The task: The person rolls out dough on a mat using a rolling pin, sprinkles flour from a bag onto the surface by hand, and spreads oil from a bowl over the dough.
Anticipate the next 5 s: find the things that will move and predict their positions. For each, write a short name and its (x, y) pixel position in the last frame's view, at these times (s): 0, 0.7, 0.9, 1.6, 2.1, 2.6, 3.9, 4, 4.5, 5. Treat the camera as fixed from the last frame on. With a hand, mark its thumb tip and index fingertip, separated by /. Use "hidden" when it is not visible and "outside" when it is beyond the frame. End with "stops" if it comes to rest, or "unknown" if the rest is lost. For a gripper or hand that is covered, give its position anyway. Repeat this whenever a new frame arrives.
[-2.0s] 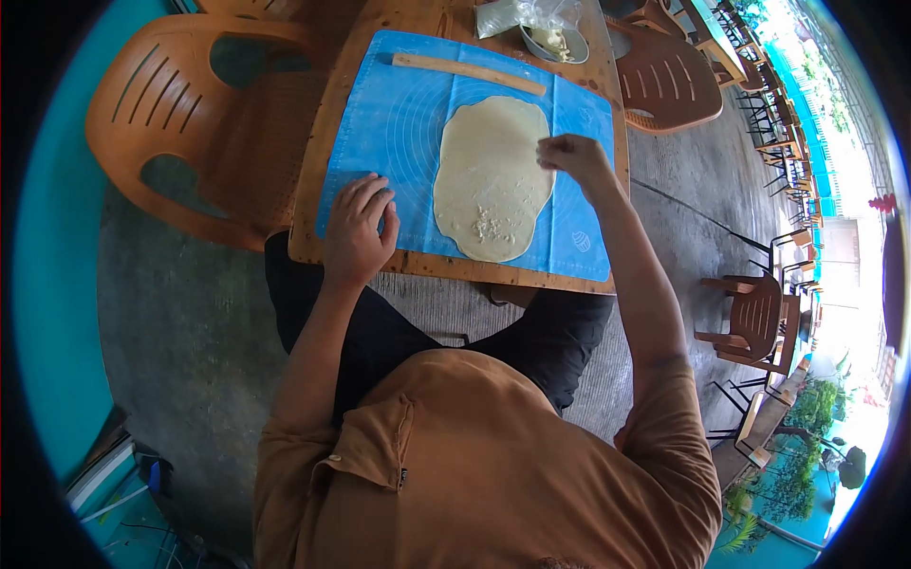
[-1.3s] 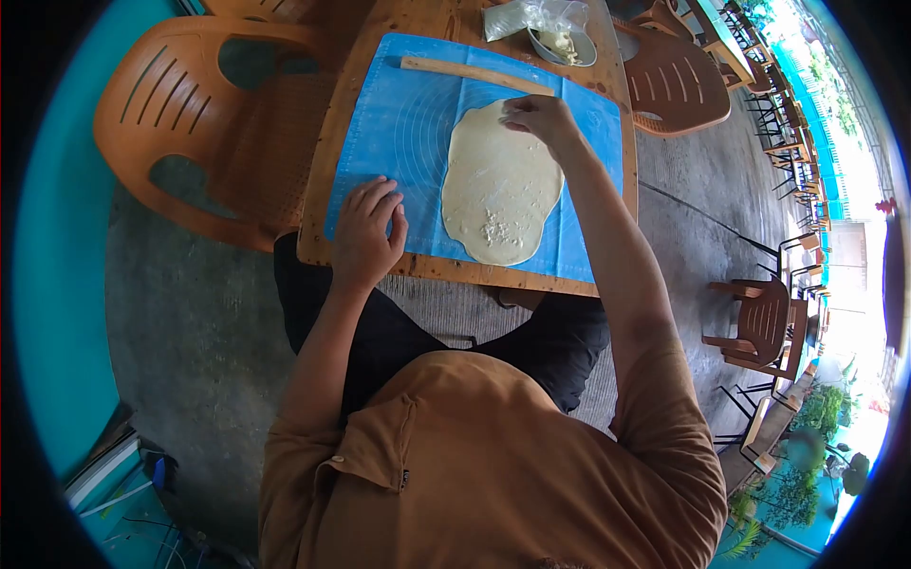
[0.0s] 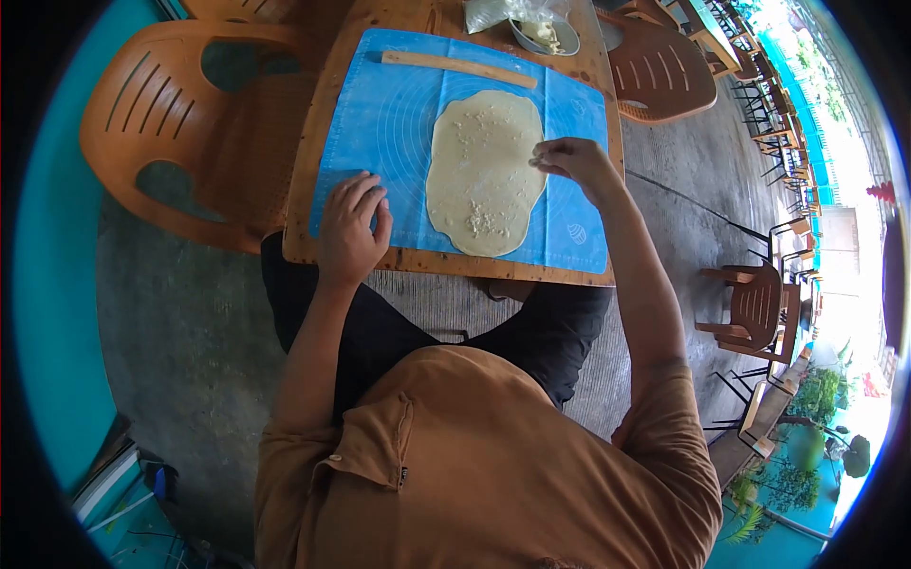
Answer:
right hand: (543, 151)/(538, 146) (539, 156)/(533, 150) (504, 175)/(496, 167) (502, 190)/(496, 179) (528, 148)/(523, 138) (523, 93)/(520, 87) (520, 108)/(520, 98) (512, 112)/(512, 103) (514, 106)/(511, 99) (493, 73)/(486, 58)

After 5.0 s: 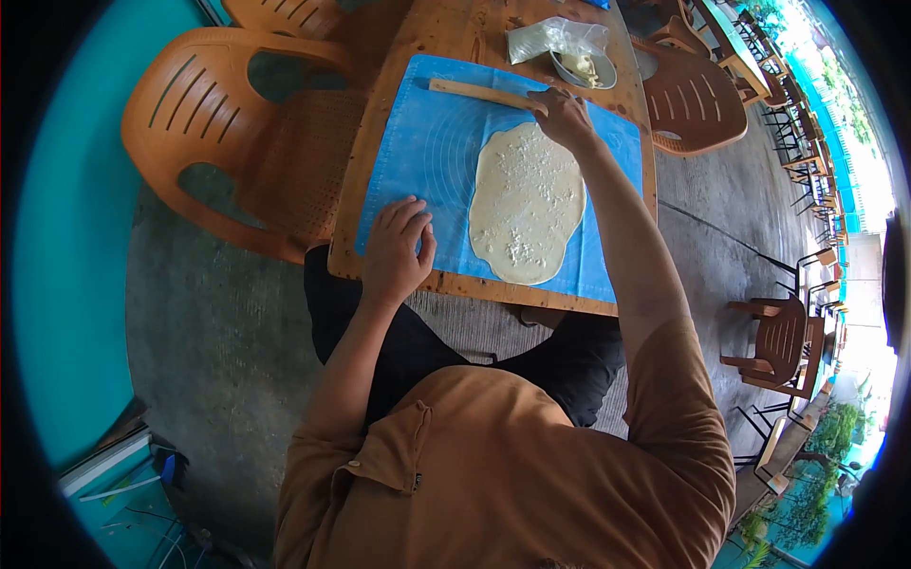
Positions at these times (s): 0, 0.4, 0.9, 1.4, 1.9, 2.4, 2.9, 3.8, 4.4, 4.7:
wooden rolling pin: (501, 97) (530, 111) (545, 142) (539, 154) (533, 192) (520, 202) (501, 165) (464, 144) (460, 138) (460, 138)
left hand: (426, 222)/(425, 213) (425, 221)/(425, 212) (428, 223)/(428, 213) (429, 223)/(428, 214) (430, 224)/(429, 212) (472, 195)/(476, 172) (440, 183)/(442, 168) (400, 184)/(406, 171) stops
right hand: (535, 105)/(528, 90) (562, 128)/(559, 110) (555, 161)/(555, 138) (552, 147)/(558, 124) (554, 194)/(565, 165) (561, 218)/(563, 185) (501, 284)/(511, 238) (503, 204)/(508, 164) (511, 151)/(522, 122) (494, 191)/(501, 153)

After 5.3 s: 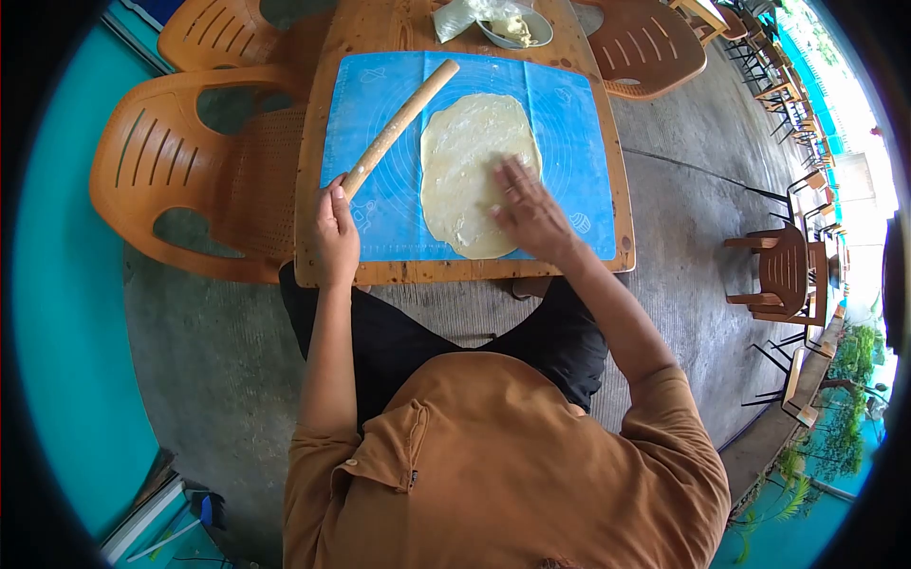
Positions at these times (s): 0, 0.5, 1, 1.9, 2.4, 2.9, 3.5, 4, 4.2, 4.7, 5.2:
wooden rolling pin: (396, 127) (400, 127) (401, 128) (399, 131) (395, 130) (379, 116) (373, 118) (369, 118) (370, 117) (378, 119) (379, 116)
left hand: (337, 185)/(345, 173) (338, 184)/(347, 172) (340, 183)/(348, 170) (339, 188)/(347, 176) (339, 185)/(346, 172) (328, 170)/(331, 159) stops
right hand: (495, 201)/(502, 158) (505, 189)/(509, 150) (483, 128)/(496, 97) (465, 270)/(459, 223) (499, 263)/(507, 219) (519, 216)/(526, 185) (659, 151)/(646, 153) (651, 103)/(641, 116) (627, 96)/(621, 109) (601, 93)/(595, 102) (499, 225)/(495, 194)

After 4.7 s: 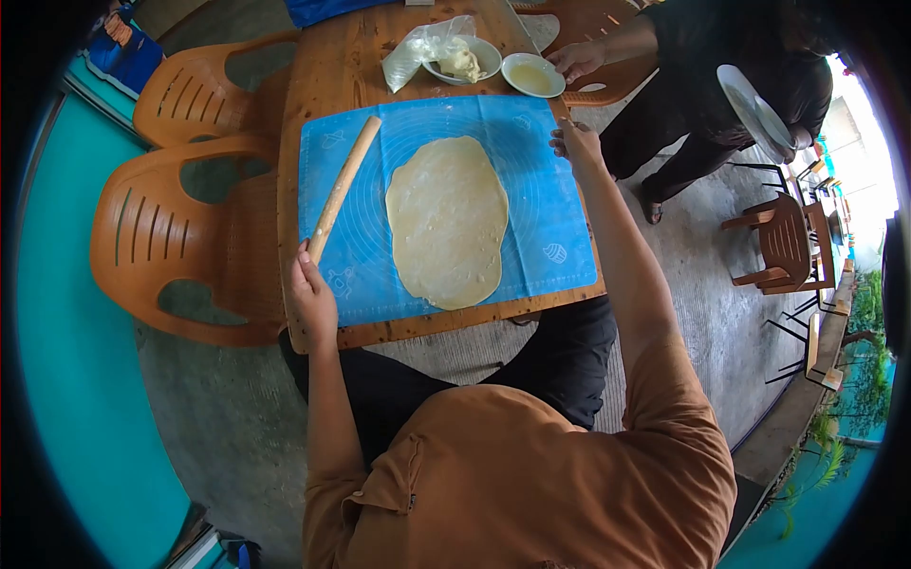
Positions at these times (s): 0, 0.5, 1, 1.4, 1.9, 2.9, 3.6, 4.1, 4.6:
wooden rolling pin: (340, 188) (340, 186) (342, 197) (356, 198) (347, 191) (354, 178) (358, 177) stops
left hand: (303, 252)/(307, 239) (301, 249)/(306, 238) (302, 251)/(307, 239) (311, 250)/(316, 236) (306, 249)/(311, 237) (311, 230)/(308, 214) (324, 230)/(317, 212) (338, 232)/(319, 215) (335, 233)/(317, 217)
right hand: (558, 113)/(554, 124) (468, 275)/(460, 245) (465, 305)/(468, 259) (489, 288)/(494, 244) (494, 269)/(501, 230) (499, 262)/(507, 226) (471, 267)/(471, 231) (479, 266)/(481, 229) (440, 250)/(439, 217)

